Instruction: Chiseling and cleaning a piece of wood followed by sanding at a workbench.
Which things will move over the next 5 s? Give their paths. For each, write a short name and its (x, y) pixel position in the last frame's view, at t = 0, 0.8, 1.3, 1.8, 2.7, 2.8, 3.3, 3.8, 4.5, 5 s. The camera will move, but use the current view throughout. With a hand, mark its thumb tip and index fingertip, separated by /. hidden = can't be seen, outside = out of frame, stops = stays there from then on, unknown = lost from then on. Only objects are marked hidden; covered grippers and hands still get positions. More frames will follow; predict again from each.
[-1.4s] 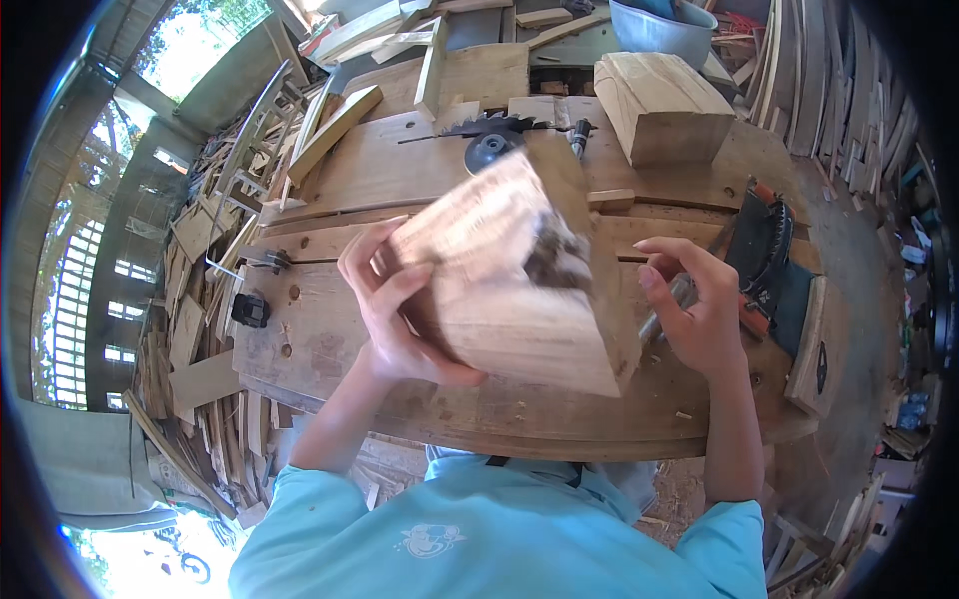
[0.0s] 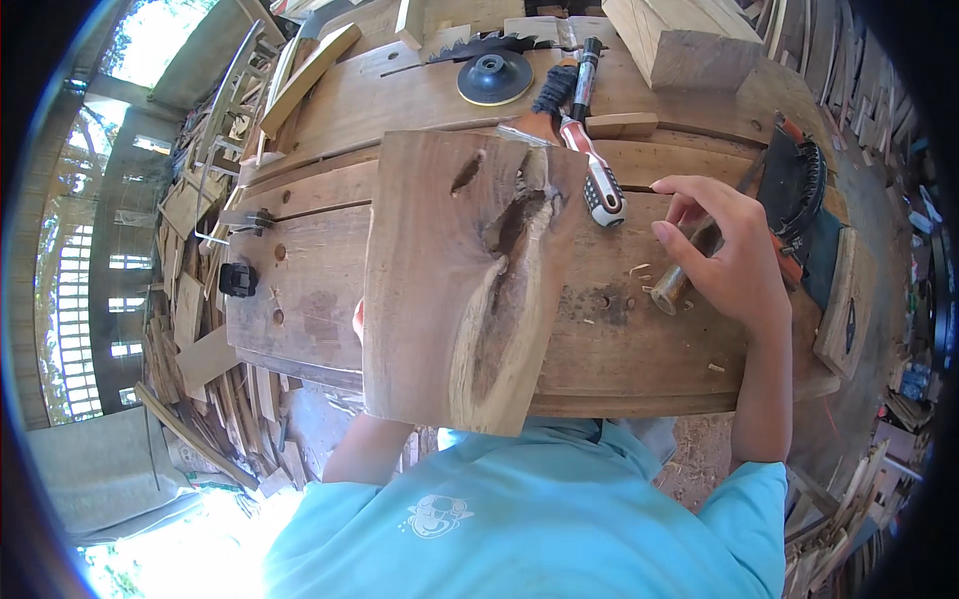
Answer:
wood slab with knot hole: (468, 279) (481, 287) (534, 306) (545, 311) (537, 315) (537, 315) (537, 315) (543, 315) (549, 314) (554, 313)
wooden-handled chisel: (692, 258) (706, 250) (794, 243) (746, 226) (455, 176) (486, 179) (549, 214) (522, 186) (497, 248) (608, 272)
left hand: (378, 288)/(419, 263) (400, 276)/(469, 260) (504, 351)/(506, 325) (509, 366)/(460, 380) (461, 243)/(409, 157) (389, 249)/(332, 122) (260, 147)/(326, 14) (502, 226)/(502, 193) (513, 229)/(513, 196) (512, 231)/(514, 194)
right hand: (668, 229)/(664, 190) (660, 306)/(677, 274) (831, 357)/(829, 316) unknown

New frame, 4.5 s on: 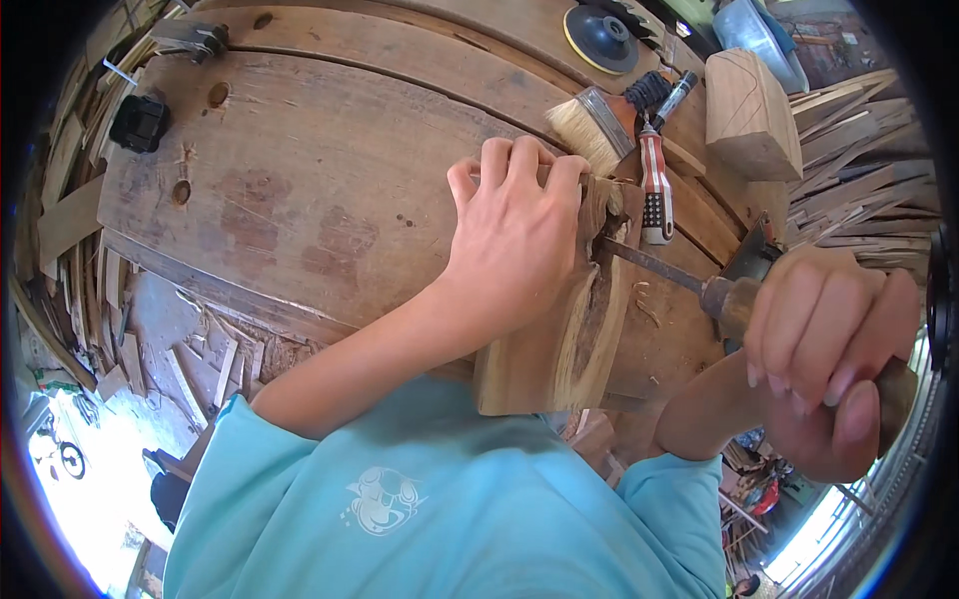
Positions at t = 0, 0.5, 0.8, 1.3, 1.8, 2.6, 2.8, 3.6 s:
wooden-handled chisel: (727, 299) (736, 333) (722, 369) (695, 401) (759, 268) (745, 322) (754, 320) (740, 206)
right hand: (838, 428)/(845, 378) (824, 451)/(826, 425) (780, 504)/(776, 467) (725, 518)/(726, 488) (898, 303)/(884, 300) (861, 382)/(836, 386) (869, 334)/(841, 346) (863, 90)/(859, 152)

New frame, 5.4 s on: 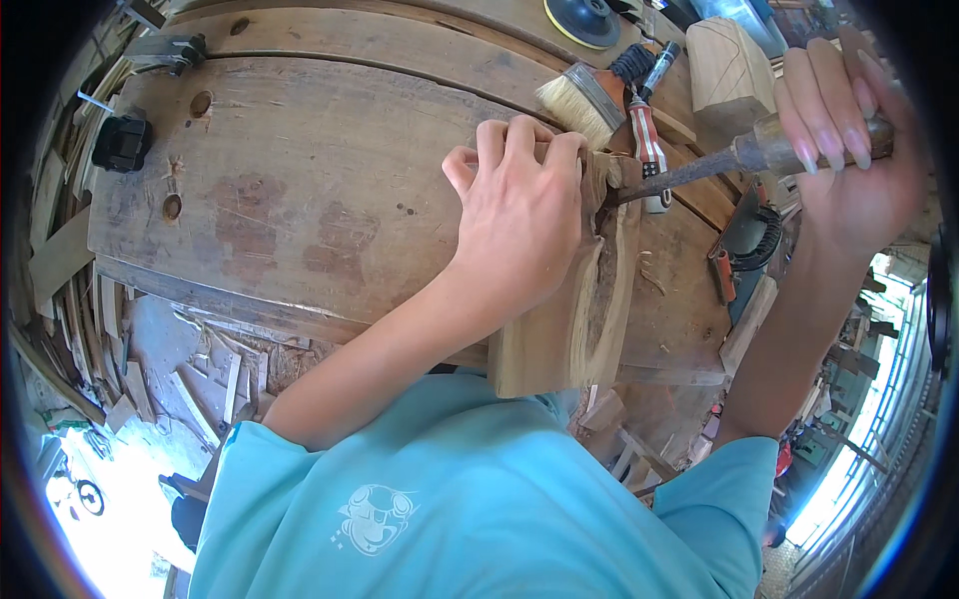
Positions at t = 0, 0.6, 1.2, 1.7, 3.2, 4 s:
left hand: (566, 174)/(577, 142) (554, 198)/(573, 150) (563, 175)/(581, 148) (564, 180)/(583, 151) (560, 177)/(577, 150) (564, 190)/(586, 160)

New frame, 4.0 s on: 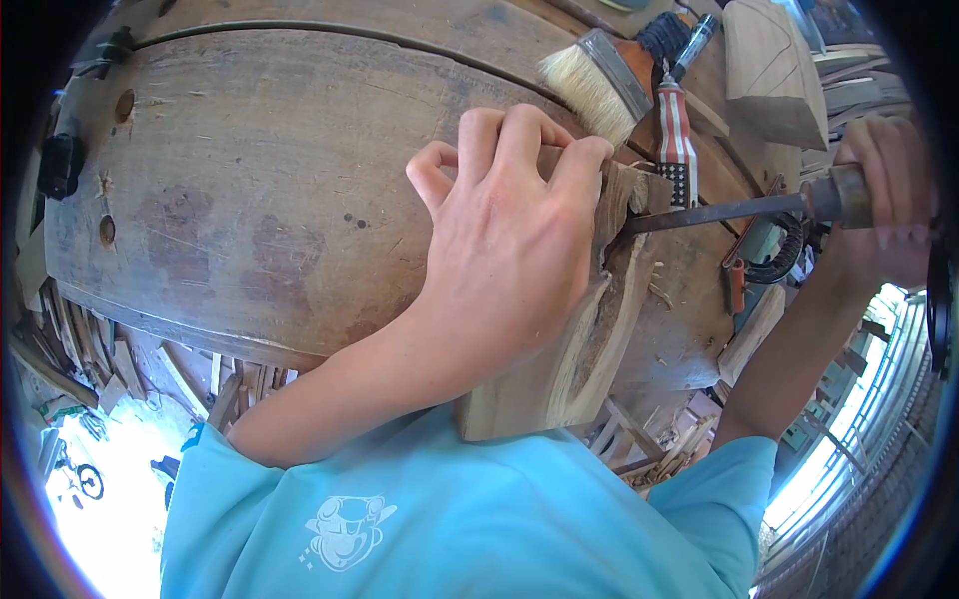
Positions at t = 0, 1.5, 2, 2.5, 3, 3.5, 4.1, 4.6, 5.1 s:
wood slab with knot hole: (584, 307) (585, 299) (575, 310) (573, 305) (566, 305) (545, 298) (488, 256) (444, 238) (417, 273)
wooden-handled chisel: hidden (808, 183) (808, 209) (800, 198) (803, 244) (853, 354) (867, 333) hidden (924, 217)
left hand: (567, 189)/(600, 153) (565, 191)/(593, 153) (573, 188)/(598, 151) (567, 184)/(594, 150) (564, 182)/(588, 147) (545, 163)/(560, 130) (540, 118)/(541, 80) (504, 96)/(495, 58) (510, 106)/(485, 70)

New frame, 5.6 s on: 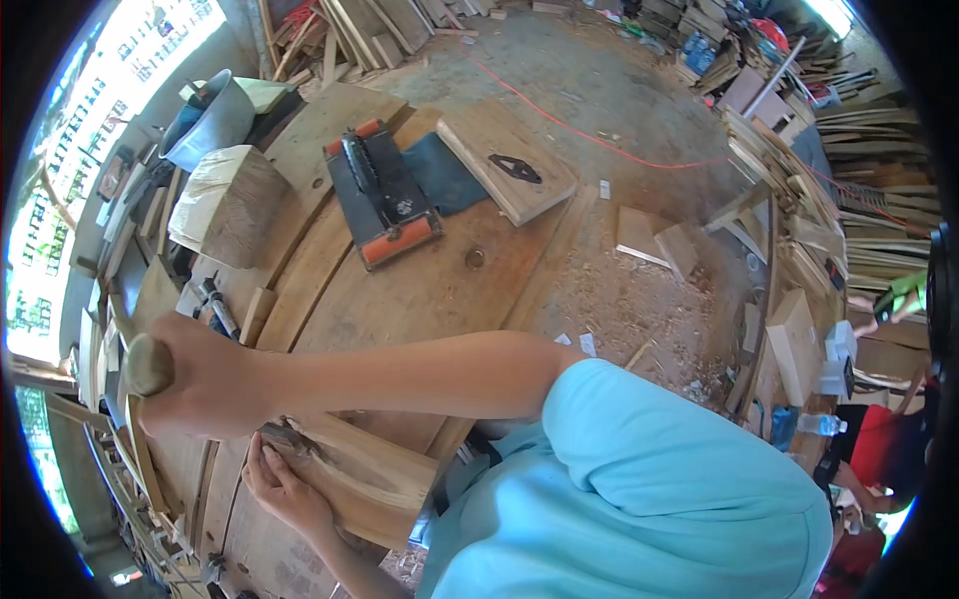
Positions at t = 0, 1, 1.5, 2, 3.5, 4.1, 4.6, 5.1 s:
wood slab with knot hole: (348, 470) (372, 474) (372, 469) (361, 467) (354, 459) (351, 464) (348, 464) (343, 466)
wooden-handled chisel: (150, 367) (144, 433) (173, 412) (227, 380) outside (295, 408) (347, 368) (267, 430)
left hand: (265, 454)/(253, 439) (284, 452)/(276, 439) (281, 450)/(270, 436) (279, 448)/(270, 430) stops
right hand: (157, 440)/(183, 435) (155, 484)/(179, 483) (174, 485)/(193, 453) (178, 392)/(216, 390) outside (301, 406)/(295, 312) (289, 341)/(327, 236) (245, 469)/(191, 373)

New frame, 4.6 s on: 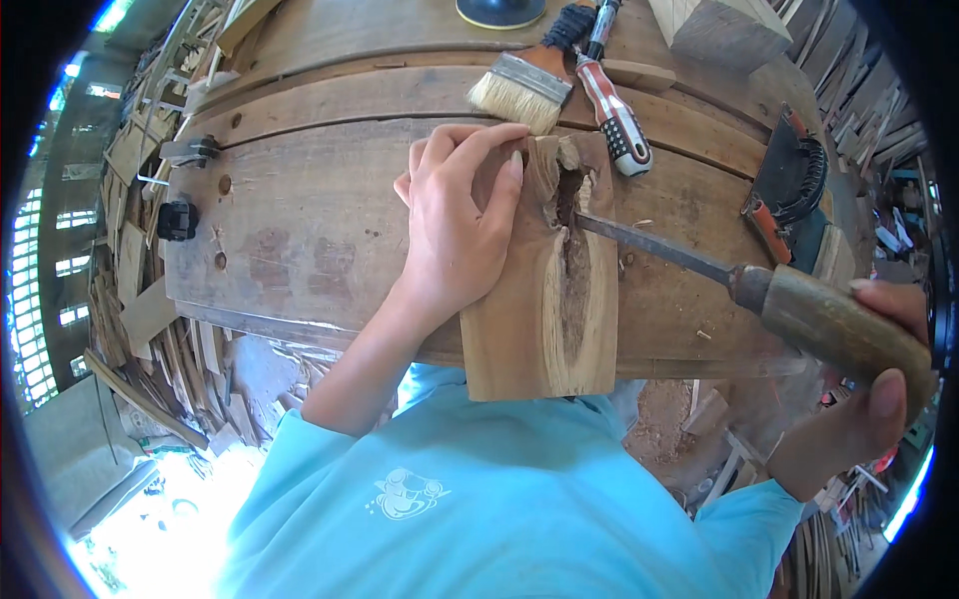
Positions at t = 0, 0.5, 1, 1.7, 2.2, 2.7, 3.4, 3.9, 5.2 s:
wood slab with knot hole: (539, 270) (541, 269) (544, 265) (541, 267) (533, 268) (534, 265) (503, 281) (513, 296) (211, 394)
wooden-handled chisel: (757, 291) (725, 238) (728, 330) (683, 370) (596, 375) (640, 362) (710, 330) (693, 275) (720, 256)
left hand: (513, 167)/(524, 136) (514, 167)/(526, 137) (516, 168)/(527, 137) (506, 162)/(517, 135) (496, 154)/(504, 129) (493, 142)/(494, 116) (419, 243)/(394, 189) (484, 331)/(610, 288) (191, 428)/(198, 386)
right hand: (897, 368)/(875, 279) (855, 371)/(872, 190) (820, 470)/(808, 402) (717, 505)/(724, 475) (606, 476)/(599, 463) (655, 484)/(656, 442) (756, 446)/(753, 407) (755, 364)/(744, 331) (787, 303)/(769, 264)

